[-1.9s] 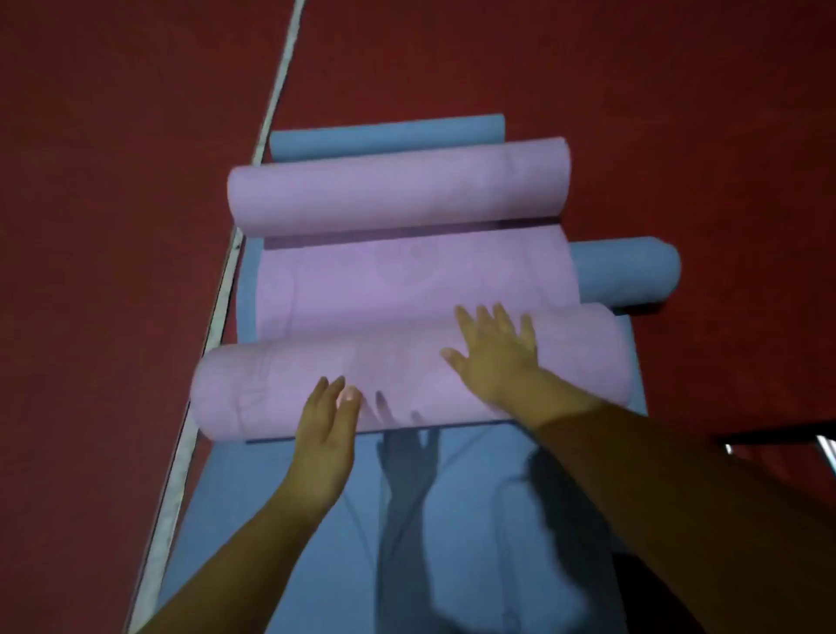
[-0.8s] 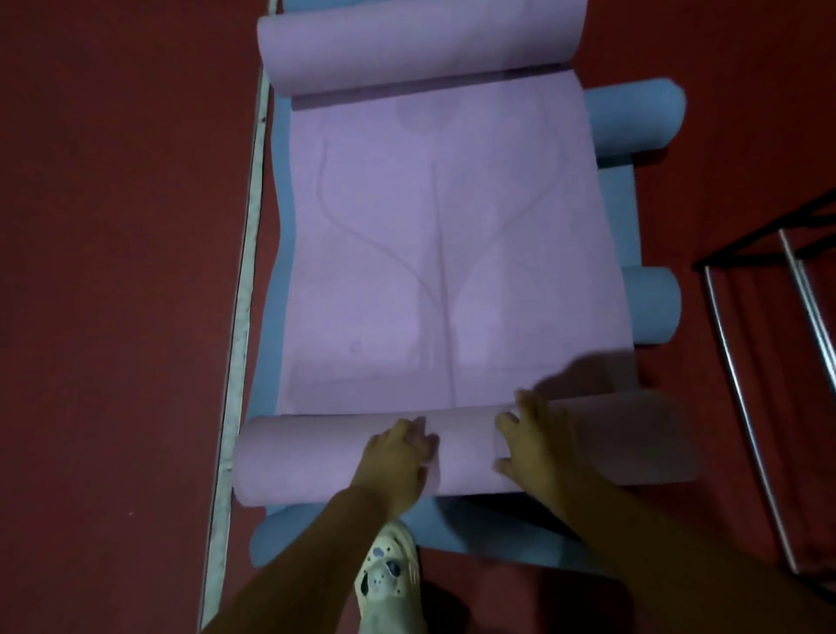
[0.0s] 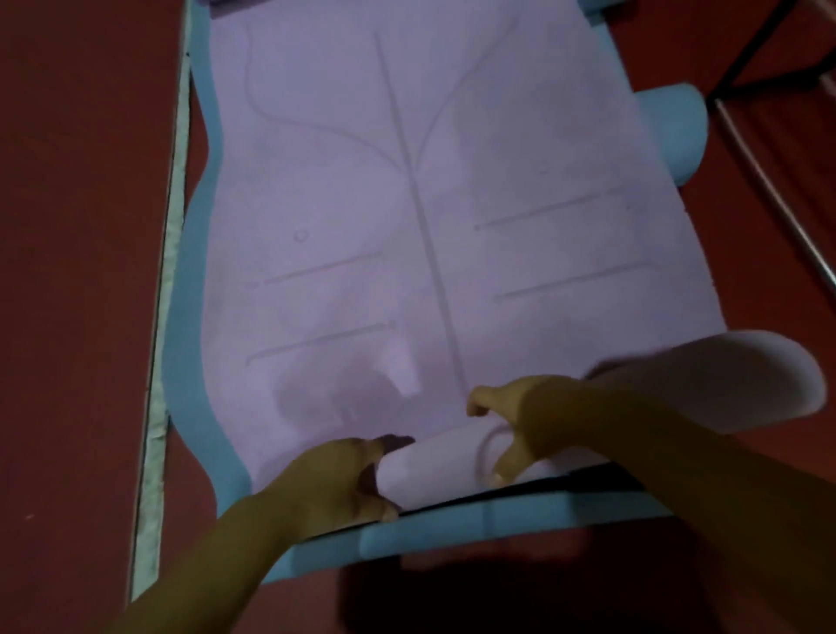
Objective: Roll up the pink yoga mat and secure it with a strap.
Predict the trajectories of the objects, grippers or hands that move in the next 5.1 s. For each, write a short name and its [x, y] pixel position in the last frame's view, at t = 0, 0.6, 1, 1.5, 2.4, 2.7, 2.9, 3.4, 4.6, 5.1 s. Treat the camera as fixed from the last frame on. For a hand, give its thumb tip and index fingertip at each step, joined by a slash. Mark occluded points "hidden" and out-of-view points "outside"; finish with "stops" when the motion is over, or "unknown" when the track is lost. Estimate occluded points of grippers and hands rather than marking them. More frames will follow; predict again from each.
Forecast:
pink yoga mat: [438, 261] [413, 476] hidden hidden hidden hidden hidden hidden hidden hidden
left hand: [402, 511]/[418, 449] outside unknown
right hand: [490, 465]/[475, 412] outside unknown

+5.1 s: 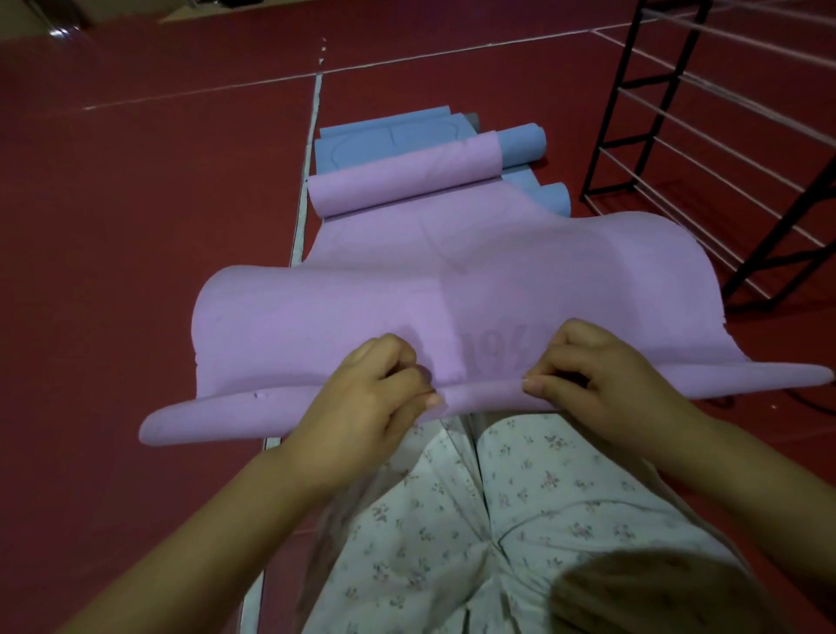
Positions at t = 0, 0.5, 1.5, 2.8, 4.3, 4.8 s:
pink yoga mat: [455, 303] [449, 293] [452, 291] [453, 274] [444, 256] [444, 257]
left hand: [436, 386]/[422, 389] [445, 410]/[426, 379] [394, 406]/[399, 358] [379, 319]/[376, 325] [382, 320]/[388, 293] [396, 319]/[383, 279]
right hand: [527, 382]/[532, 389] [536, 396]/[536, 370] [547, 377]/[547, 339] [532, 305]/[536, 307] [525, 303]/[535, 269] [518, 307]/[537, 265]

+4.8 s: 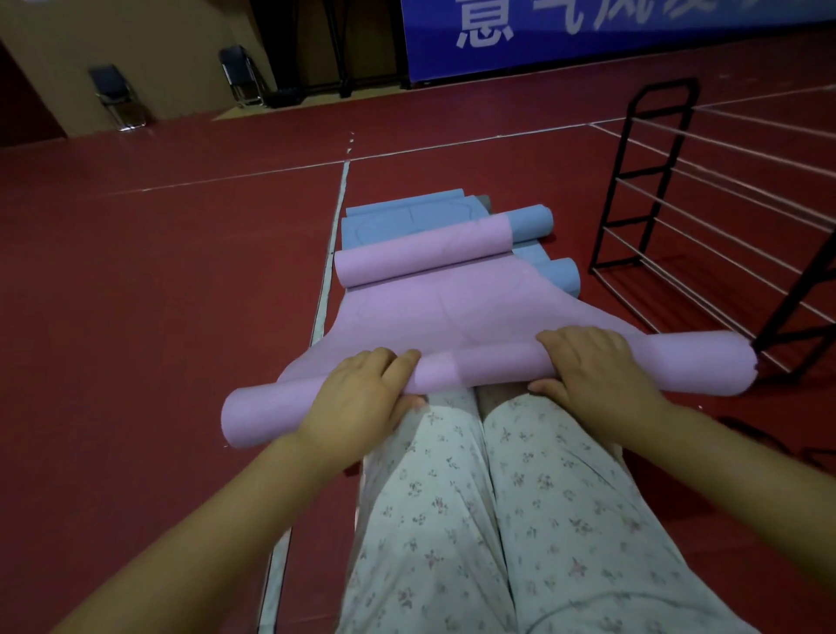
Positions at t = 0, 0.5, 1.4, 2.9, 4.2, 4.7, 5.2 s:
pink yoga mat: [464, 337] [474, 380] [470, 390] [469, 361] [468, 355] [464, 338] [466, 333]
left hand: [420, 394]/[407, 356] [399, 456]/[392, 397] [439, 457]/[426, 430] [469, 438]/[447, 407] [444, 431]/[428, 368] [444, 397]/[424, 373] [407, 418]/[421, 352]
right hand: [533, 385]/[549, 345] [568, 455]/[582, 400] [547, 470]/[535, 442] [535, 428]/[522, 390] [548, 446]/[528, 370] [522, 380]/[524, 341] [540, 412]/[524, 332]

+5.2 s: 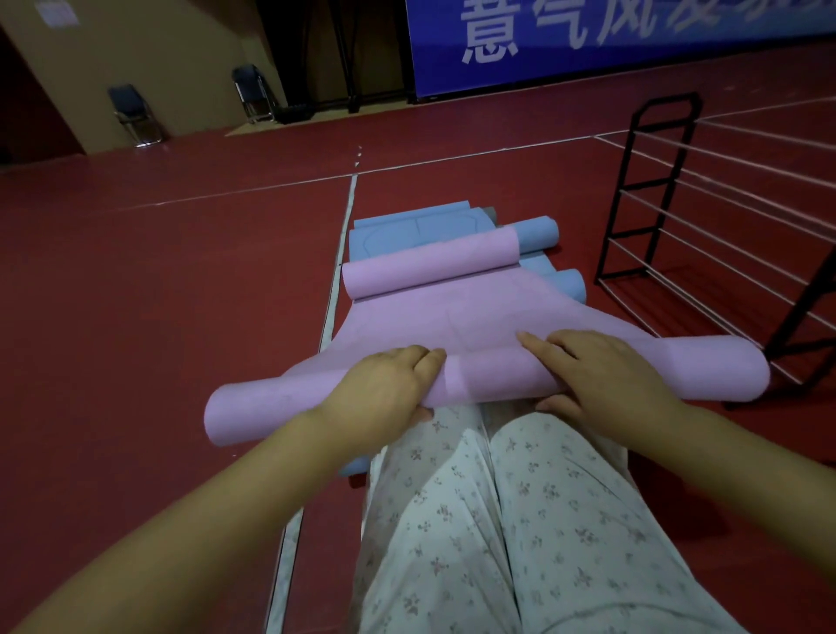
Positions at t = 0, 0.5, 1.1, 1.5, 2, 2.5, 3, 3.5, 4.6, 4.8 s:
pink yoga mat: [470, 342] [484, 376] [484, 420] [485, 408] [486, 404] [480, 391] [484, 381] [478, 375] [481, 354] [481, 353]
left hand: [413, 425]/[427, 360] [418, 439]/[436, 378] [412, 552]/[443, 478] [432, 510]/[466, 462] [412, 484]/[450, 445] [459, 476]/[472, 400] [450, 445]/[473, 415] [447, 477]/[444, 392] [447, 400]/[440, 348] [451, 392]/[446, 346]
right hand: [543, 420]/[527, 341] [572, 438]/[558, 380] [586, 541]/[554, 469] [586, 544]/[557, 450] [570, 541]/[546, 464] [536, 472]/[499, 383] [559, 495]/[535, 403] [547, 464]/[531, 395] [538, 418]/[521, 351] [532, 408]/[511, 338]

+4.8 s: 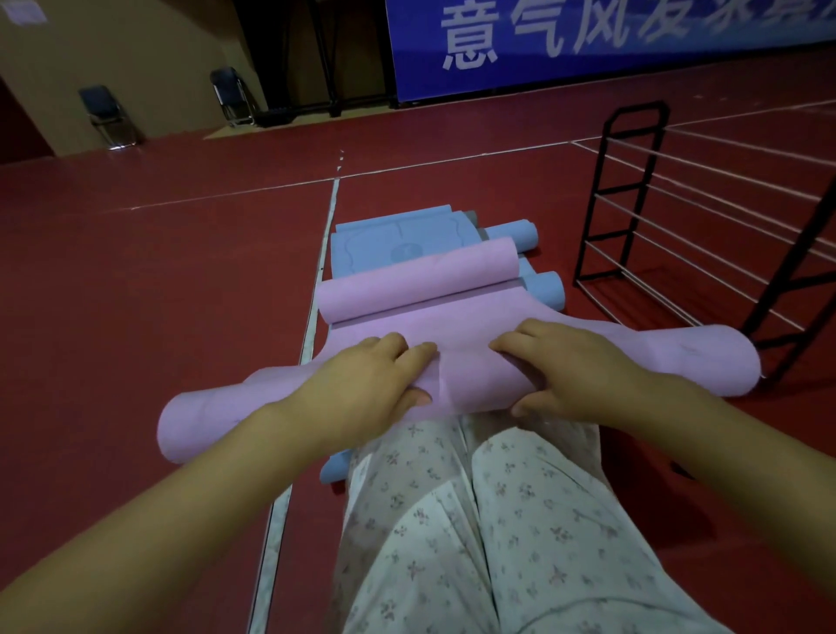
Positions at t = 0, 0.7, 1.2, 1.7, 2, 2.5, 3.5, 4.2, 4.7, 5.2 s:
pink yoga mat: [457, 356] [457, 341] [457, 337] [460, 344] [465, 387] [459, 441] [459, 410] [464, 392] [459, 378] [466, 368]
left hand: [428, 395]/[424, 350] [427, 391]/[431, 327] [397, 400]/[407, 343] [386, 404]/[408, 345] [373, 465]/[405, 389] [380, 566]/[419, 480] [410, 465]/[446, 403] [445, 436]/[464, 367] [436, 403]/[453, 350] [418, 441]/[431, 353]
right hand: [508, 409]/[487, 341] [552, 396]/[507, 320] [535, 392]/[498, 322] [537, 398]/[504, 334] [558, 454]/[511, 370] [573, 541]/[516, 447] [498, 489]/[459, 387] [496, 439]/[459, 361] [506, 453]/[483, 360] [480, 412]/[465, 329]

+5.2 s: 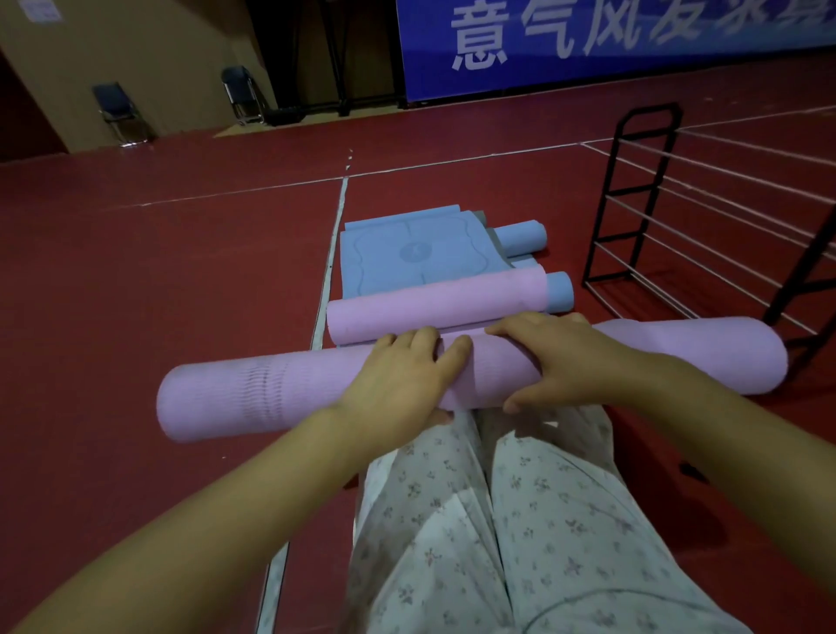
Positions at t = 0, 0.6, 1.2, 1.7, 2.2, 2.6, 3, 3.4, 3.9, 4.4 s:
pink yoga mat: [481, 363] [474, 349] [464, 338] [487, 403] [493, 439] [478, 432] [474, 413] [494, 412] [483, 389] [485, 376]
left hand: [433, 435]/[447, 348] [448, 386]/[466, 310] [378, 380]/[415, 306] [361, 464]/[439, 380] [404, 527]/[462, 425] [411, 484]/[459, 405] [406, 470]/[460, 374] [428, 487]/[469, 381] [443, 429]/[484, 348] [450, 390]/[480, 330]
right hand: [495, 407]/[480, 325] [538, 407]/[513, 330] [508, 381]/[490, 295] [582, 480]/[535, 381] [573, 522]/[515, 401] [563, 543]/[516, 405] [524, 482]/[478, 386] [523, 470]/[473, 379] [531, 475]/[494, 360] [519, 420]/[488, 335]

